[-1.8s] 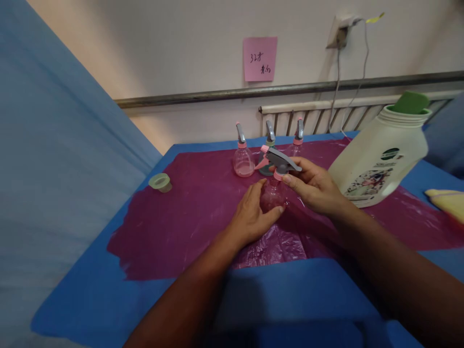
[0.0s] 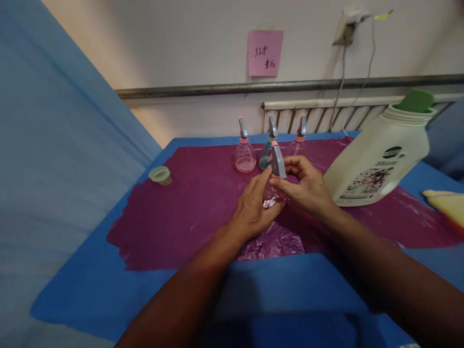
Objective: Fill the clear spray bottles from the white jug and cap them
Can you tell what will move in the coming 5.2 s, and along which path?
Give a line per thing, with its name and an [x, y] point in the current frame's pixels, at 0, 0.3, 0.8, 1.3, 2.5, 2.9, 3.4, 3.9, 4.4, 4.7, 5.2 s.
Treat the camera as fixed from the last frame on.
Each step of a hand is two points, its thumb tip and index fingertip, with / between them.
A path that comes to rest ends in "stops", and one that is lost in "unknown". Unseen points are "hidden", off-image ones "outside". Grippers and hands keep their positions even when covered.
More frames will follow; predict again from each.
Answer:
right hand: [269, 180]/[279, 166] [269, 180]/[278, 164] [276, 182]/[269, 165] [272, 184]/[273, 165] [273, 181]/[282, 154] [278, 182]/[280, 151] [272, 185]/[281, 151] [274, 184]/[280, 155] [274, 184]/[282, 152] [272, 184]/[281, 155] [275, 186]/[281, 152]

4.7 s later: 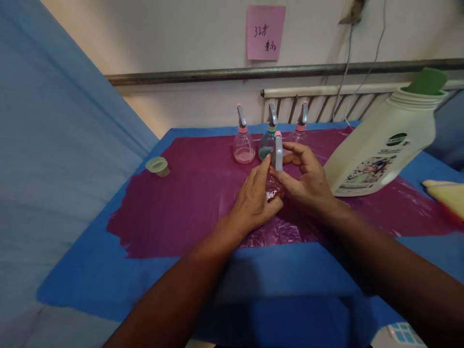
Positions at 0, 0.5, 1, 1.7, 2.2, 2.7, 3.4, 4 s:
gray and pink trigger spray head: [278, 152] [275, 151] [275, 151] [271, 151] stops
left hand: [276, 195]/[271, 154] [278, 194]/[270, 154] [277, 193]/[270, 154] [278, 191]/[265, 155] [277, 194]/[263, 152] [276, 192]/[261, 153] [255, 191]/[240, 149] [250, 198]/[241, 159]
right hand: [270, 174]/[279, 144] [273, 176]/[279, 141] [275, 170]/[279, 139] [268, 169]/[278, 151] [268, 173]/[274, 145] [267, 172]/[275, 146] [283, 176]/[298, 137] [286, 189]/[290, 152]

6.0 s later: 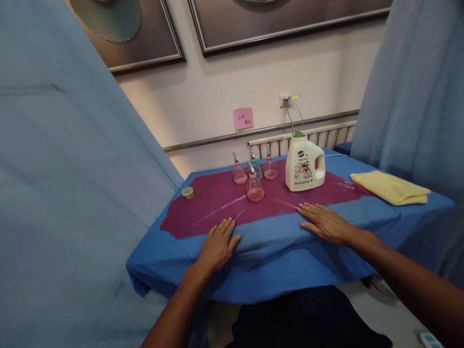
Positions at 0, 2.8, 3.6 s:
right hand: [300, 224]/[296, 209] outside outside

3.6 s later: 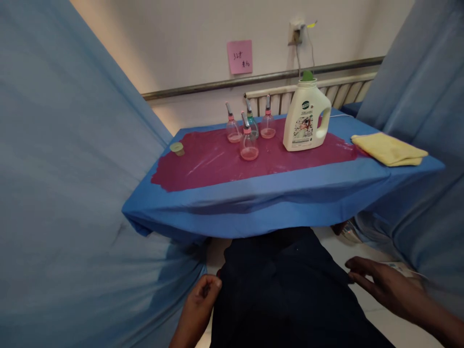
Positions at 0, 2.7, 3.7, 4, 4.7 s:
left hand: [223, 280]/[218, 291] [256, 214]/[258, 200] [218, 124]/[223, 133] [229, 141]/[231, 141] [239, 151]/[237, 141]
right hand: [348, 273]/[346, 273] [246, 229]/[234, 214] [256, 126]/[253, 127] [255, 141]/[252, 135] [247, 150]/[245, 139]

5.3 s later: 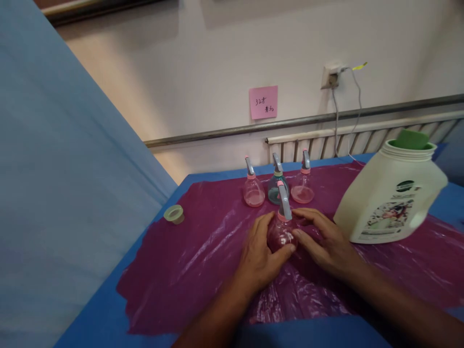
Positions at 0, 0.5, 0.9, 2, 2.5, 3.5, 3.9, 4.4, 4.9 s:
clear pink spray bottle: [283, 235] [283, 234] [281, 230] [274, 226] [275, 228] [288, 227] [289, 228] [291, 228] hidden
gray and pink trigger spray head: [283, 201] [283, 199] [280, 194] [277, 196] [271, 198] [281, 199] [280, 206] [294, 164] [198, 259]
left hand: [289, 247]/[277, 214] [289, 244]/[278, 210] [286, 240]/[275, 208] [288, 208]/[271, 194] [287, 210]/[272, 205] [291, 231]/[282, 207] [297, 233]/[292, 209] [304, 235]/[293, 210] unknown
right hand: [295, 231]/[291, 214] [291, 235]/[288, 216] [291, 236]/[285, 212] [276, 239]/[277, 211] [278, 239]/[277, 212] [285, 219]/[289, 195] [284, 215]/[284, 185] [285, 187]/[299, 151] [208, 245]/[205, 242]

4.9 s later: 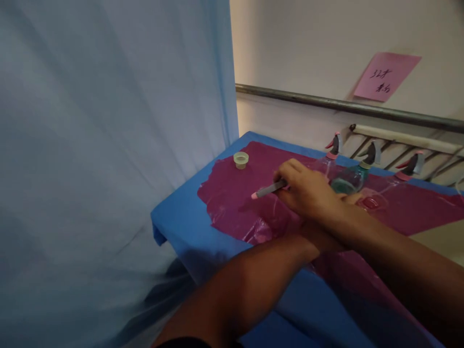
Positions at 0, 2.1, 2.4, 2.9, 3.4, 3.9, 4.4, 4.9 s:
clear pink spray bottle: hidden [337, 199] [341, 191] [333, 179] [327, 184] [332, 184] [338, 181] [340, 180]
gray and pink trigger spray head: [270, 189] [249, 185] [249, 185] [249, 185] [249, 185] hidden hidden hidden
white jug with green spout: [444, 242] hidden outside [461, 220] [454, 221] stops

